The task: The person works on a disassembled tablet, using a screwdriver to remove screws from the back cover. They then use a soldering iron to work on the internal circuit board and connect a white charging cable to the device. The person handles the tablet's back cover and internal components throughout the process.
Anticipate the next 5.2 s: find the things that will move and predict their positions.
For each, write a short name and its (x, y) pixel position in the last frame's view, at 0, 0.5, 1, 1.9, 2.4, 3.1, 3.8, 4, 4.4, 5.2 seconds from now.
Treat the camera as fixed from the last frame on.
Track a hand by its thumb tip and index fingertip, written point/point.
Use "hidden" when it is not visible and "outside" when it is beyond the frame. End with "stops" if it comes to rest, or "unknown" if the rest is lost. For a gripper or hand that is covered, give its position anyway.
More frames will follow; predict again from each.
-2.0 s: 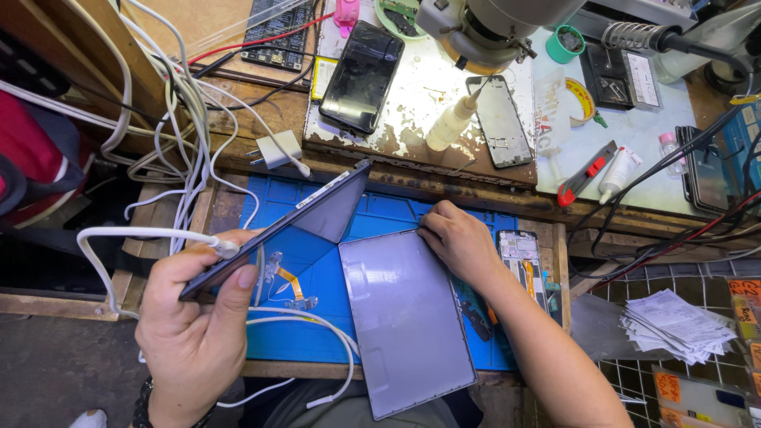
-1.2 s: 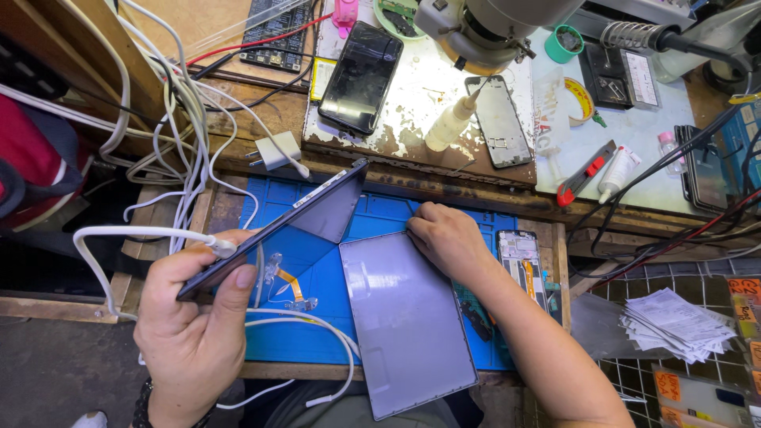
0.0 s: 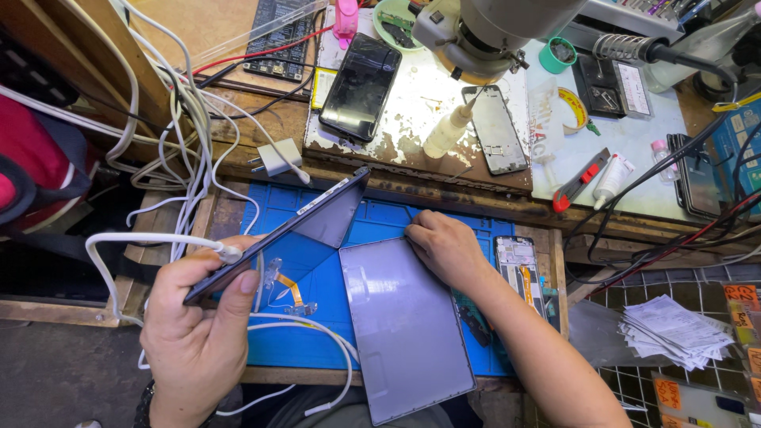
gray tablet back cover: (405, 327) (405, 327) (405, 327) (405, 327) (405, 327) (405, 327) (406, 326) (405, 326) (402, 332) (397, 313)
right hand: (412, 244)/(410, 236) (414, 240)/(414, 235) (413, 241)/(417, 236) (414, 243)/(416, 236) (415, 244)/(421, 242) (413, 244)/(418, 240) (425, 240)/(427, 228) (424, 243)/(426, 232) (423, 243)/(426, 236) (439, 239)/(442, 234)

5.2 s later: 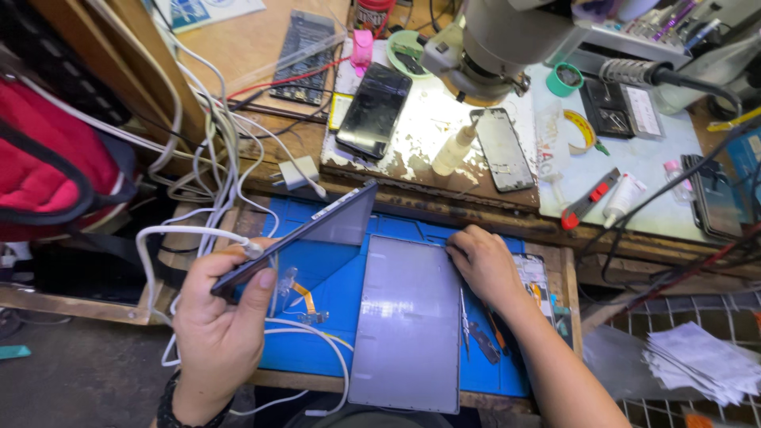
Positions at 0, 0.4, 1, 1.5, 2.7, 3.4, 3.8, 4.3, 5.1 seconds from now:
dark tablet body: (304, 247) (314, 251) (314, 270) (299, 275) (346, 294) (368, 288) (375, 290) (320, 290) (415, 290)
gray tablet back cover: (408, 321) (405, 321) (405, 321) (405, 321) (407, 316) (450, 270) (456, 241) (465, 236) (451, 231)
white charging cable: (159, 228) (174, 243) (183, 276) (162, 273) (253, 323) (259, 340) (265, 344) (193, 326) (316, 240)
left hand: (269, 277)/(251, 257) (270, 285)/(264, 263) (285, 299)/(274, 274) (259, 298)/(251, 283) (372, 358)/(339, 306) (410, 339)/(363, 271) (415, 342)/(369, 274) (301, 335)/(303, 276) (385, 299)/(393, 280)
right hand: (449, 250)/(452, 245) (444, 251)/(447, 238) (469, 256)/(475, 237) (461, 272)/(470, 258) (469, 254)/(464, 246) (533, 234)/(533, 222) (537, 223)/(538, 210) (544, 219)/(543, 207) (519, 225)/(523, 209)

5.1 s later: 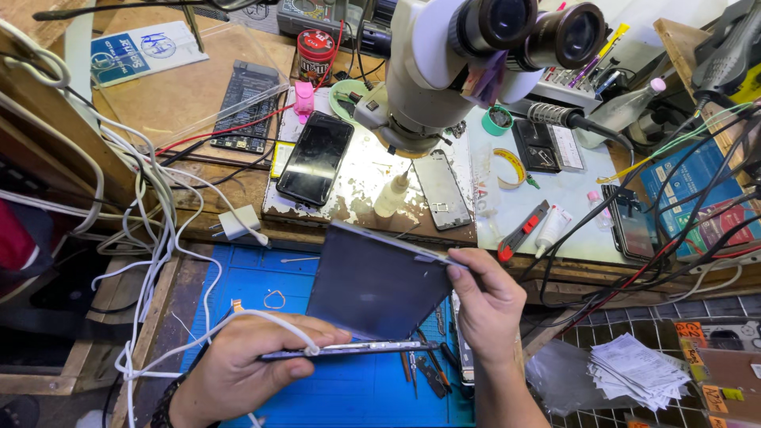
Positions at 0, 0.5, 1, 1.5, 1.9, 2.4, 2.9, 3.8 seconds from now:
dark tablet body: (345, 353) (340, 346) (343, 318) (350, 335) (353, 345) (351, 348) (347, 354) (201, 322)
gray tablet back cover: (380, 285) (365, 283) (346, 274) (339, 293) (340, 299) (341, 296) (344, 290) (441, 273)
white charging cable: (238, 314) (234, 302) (234, 277) (231, 294) (231, 300) (228, 304) (225, 311) (32, 342)
left hand: (312, 368)/(323, 344) (310, 360)/(319, 334) (321, 328)/(279, 302) (326, 349)/(284, 319) (325, 357)/(283, 326) (320, 360)/(282, 328) (318, 363)/(285, 334) (134, 350)/(121, 337)
right hand: (452, 269)/(454, 252) (435, 284)/(437, 267) (432, 321)/(423, 293) (436, 346)/(415, 321) (440, 353)/(417, 329) (440, 356)/(417, 332) (437, 346)/(419, 319) (541, 270)/(539, 263)

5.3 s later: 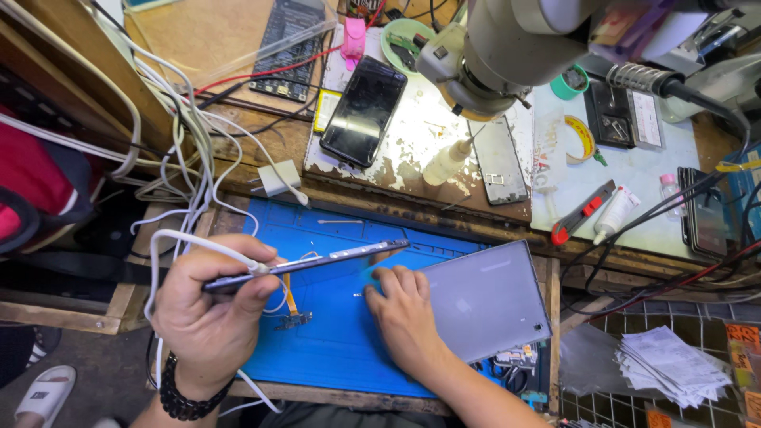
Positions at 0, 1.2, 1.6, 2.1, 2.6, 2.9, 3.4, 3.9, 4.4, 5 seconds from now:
dark tablet body: (307, 265) (301, 276) (294, 275) (298, 280) (295, 282) (299, 279) (305, 282) (316, 279) (305, 283) (303, 285)
white charging cable: (167, 233) (171, 242) (163, 243) (167, 245) (164, 251) (162, 249) (161, 252) (180, 251) (132, 250) (130, 253)
small silver button strip: (359, 295) hidden hidden hidden hidden hidden hidden (435, 315) stops
left hand: (272, 284)/(245, 265) (282, 293)/(253, 275) (273, 293)/(248, 274) (278, 295)/(249, 277) (281, 295)/(254, 281) (268, 292)/(251, 275) (268, 287)/(256, 278) (286, 285)/(261, 280) (254, 279)/(244, 266) (253, 283)/(243, 270)
right hand: (376, 309)/(369, 290) (391, 275)/(389, 262) (385, 273)/(383, 258) (385, 277)/(383, 262) (386, 280)/(381, 263) (388, 278)/(384, 264) (389, 280)/(384, 264) (389, 271)/(387, 257) stops

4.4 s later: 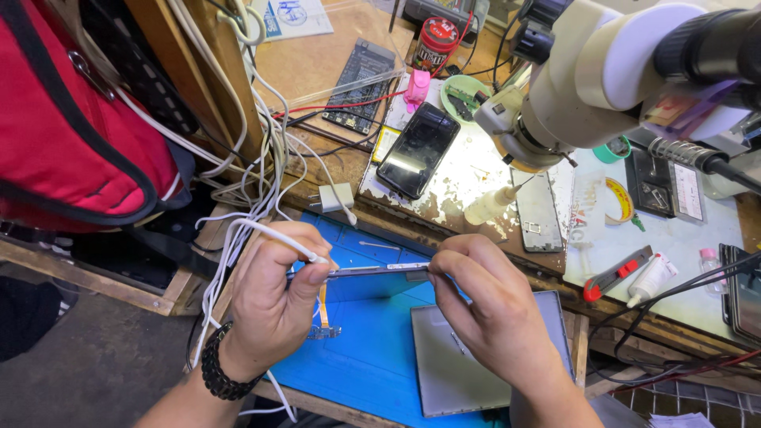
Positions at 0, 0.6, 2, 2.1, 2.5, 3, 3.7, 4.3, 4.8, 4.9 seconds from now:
dark tablet body: (366, 276) (364, 279) (363, 279) (363, 279) (360, 280) stops
left hand: (328, 264)/(321, 252) (325, 267)/(318, 256) (330, 268)/(320, 259) (330, 269)/(320, 260) (328, 254)/(318, 249) (323, 249)/(315, 243) (327, 256)/(317, 249) (331, 261)/(321, 255) stops

